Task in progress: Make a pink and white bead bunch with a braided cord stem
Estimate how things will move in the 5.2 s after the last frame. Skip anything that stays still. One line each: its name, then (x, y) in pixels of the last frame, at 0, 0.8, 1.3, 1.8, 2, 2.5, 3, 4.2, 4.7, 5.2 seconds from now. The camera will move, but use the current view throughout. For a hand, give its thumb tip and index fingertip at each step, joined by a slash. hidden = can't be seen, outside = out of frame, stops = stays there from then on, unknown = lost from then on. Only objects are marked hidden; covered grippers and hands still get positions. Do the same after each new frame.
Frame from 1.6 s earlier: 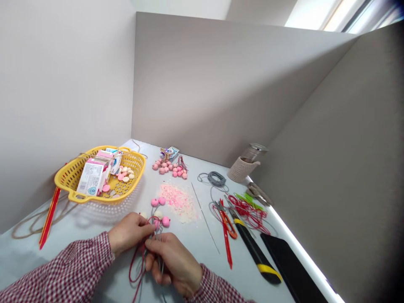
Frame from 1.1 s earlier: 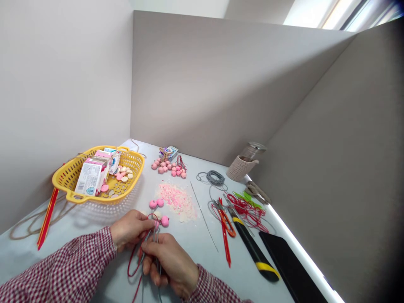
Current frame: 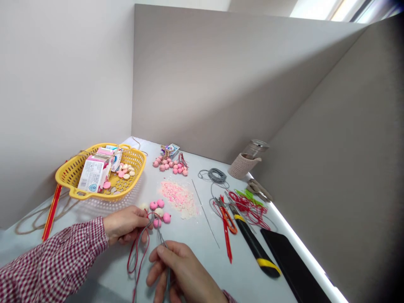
left hand: (158, 220)/(152, 228) (163, 221)/(144, 238) (165, 224)/(147, 237) (161, 232)/(148, 239) (162, 229)/(147, 237) (162, 227)/(146, 233) (154, 236)/(149, 237) (153, 238)/(148, 237) (160, 221)/(153, 241) (164, 250)/(162, 267)
right hand: (153, 244)/(151, 257) (149, 239)/(143, 249) (142, 236)/(135, 249) (136, 276)/(134, 275) (161, 242)/(158, 247) (159, 237)/(158, 246) (156, 244)/(154, 249) (172, 240)/(172, 237) (164, 239)/(159, 241) (153, 226)/(150, 247)

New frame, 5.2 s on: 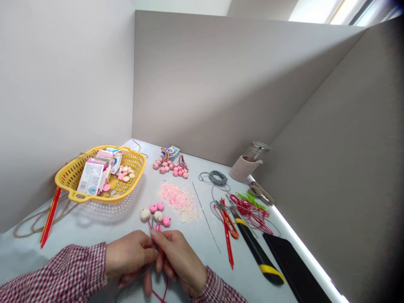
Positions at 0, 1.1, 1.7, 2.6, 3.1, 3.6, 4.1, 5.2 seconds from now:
left hand: (164, 255)/(162, 272) (163, 232)/(149, 235) (160, 234)/(147, 231) (164, 235)/(149, 237) (156, 235)/(151, 237) (158, 234)/(151, 237) (165, 236)/(151, 242) (147, 228)/(141, 235)
right hand: (153, 230)/(150, 252) (156, 234)/(149, 247) (160, 231)/(159, 247) (159, 228)/(160, 239) (156, 231)/(155, 234) (156, 232)/(155, 237) (157, 235)/(156, 240) (149, 239)/(152, 236)

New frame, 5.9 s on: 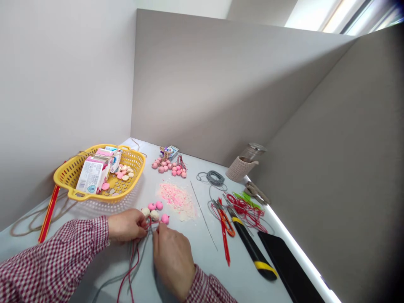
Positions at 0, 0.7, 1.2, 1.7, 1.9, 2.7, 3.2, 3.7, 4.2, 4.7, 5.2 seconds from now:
pink and white bead bunch on red and grey cords: (155, 215) (155, 216) (158, 215) (158, 216) (159, 215) (163, 202) (163, 204) (166, 207) (165, 209) (166, 207) (174, 197)
left hand: (143, 233)/(143, 235) (155, 234)/(154, 237) (162, 233)/(156, 237) (148, 225)/(146, 230) (143, 222)/(149, 213) (159, 213)/(155, 215) (155, 211)/(155, 214) (163, 212)/(158, 218) (159, 223)/(155, 225) (172, 223)/(162, 227) (177, 190)/(171, 193)
right hand: (157, 233)/(156, 236) (165, 235)/(160, 236) (161, 233)/(159, 236) (167, 238)/(166, 240) (173, 230)/(171, 220) (173, 219)/(175, 220) (171, 227)/(168, 224) (161, 228)/(155, 228) (169, 230)/(167, 229) (166, 221)/(164, 221) (189, 202)/(186, 206)

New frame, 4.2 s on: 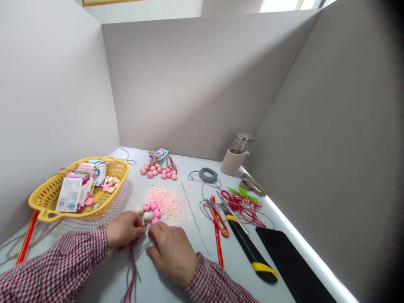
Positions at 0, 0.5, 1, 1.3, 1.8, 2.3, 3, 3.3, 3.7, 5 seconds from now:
pink and white bead bunch on red and grey cords: (149, 215) (149, 213) (147, 203) (140, 200) (145, 206) (145, 208) (140, 204) (142, 209) stops
left hand: (143, 232)/(138, 235) (154, 231)/(142, 236) (151, 195)/(143, 199) (147, 189)/(136, 191) (152, 206)/(146, 216) (151, 213)/(146, 221) (150, 213)/(148, 220) (151, 224)/(149, 229) (147, 228)/(149, 229) (147, 224)/(147, 236)
right hand: (152, 238)/(150, 237) (151, 228)/(149, 229) (170, 205)/(169, 210) (167, 208)/(165, 214) (162, 212)/(161, 219) (146, 227)/(142, 235) (148, 216)/(146, 219) (152, 222)/(150, 228) (156, 216)/(148, 215) (152, 218)/(153, 230)

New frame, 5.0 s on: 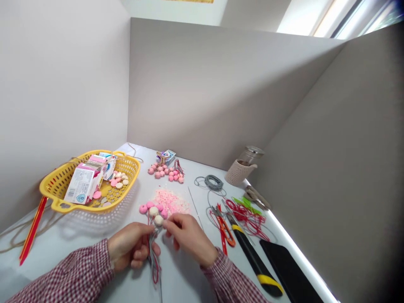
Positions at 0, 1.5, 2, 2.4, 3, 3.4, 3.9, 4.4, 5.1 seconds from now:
left hand: (160, 226)/(158, 239) (165, 235)/(155, 246) (164, 229)/(155, 243) (164, 241)/(160, 251) (164, 232)/(157, 245) (161, 235)/(153, 245) (149, 238)/(150, 233) (158, 228)/(150, 237) (162, 231)/(153, 243)
right hand: (164, 221)/(164, 233) (167, 235)/(162, 244) (163, 236)/(160, 242) (161, 233)/(160, 241) (159, 232)/(157, 240) (158, 233)/(159, 240) (158, 236)/(162, 242) (159, 238)/(162, 243) (156, 239)/(153, 248)

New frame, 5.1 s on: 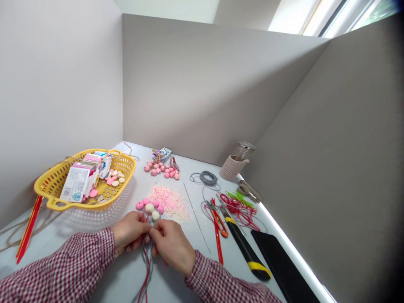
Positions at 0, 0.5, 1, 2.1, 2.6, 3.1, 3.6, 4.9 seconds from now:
left hand: (158, 225)/(149, 236) (160, 225)/(148, 234) (159, 227)/(148, 235) (160, 224)/(148, 236) (157, 229)/(148, 234) (154, 234)/(149, 231) (152, 235)/(151, 231) (150, 231)/(145, 229)

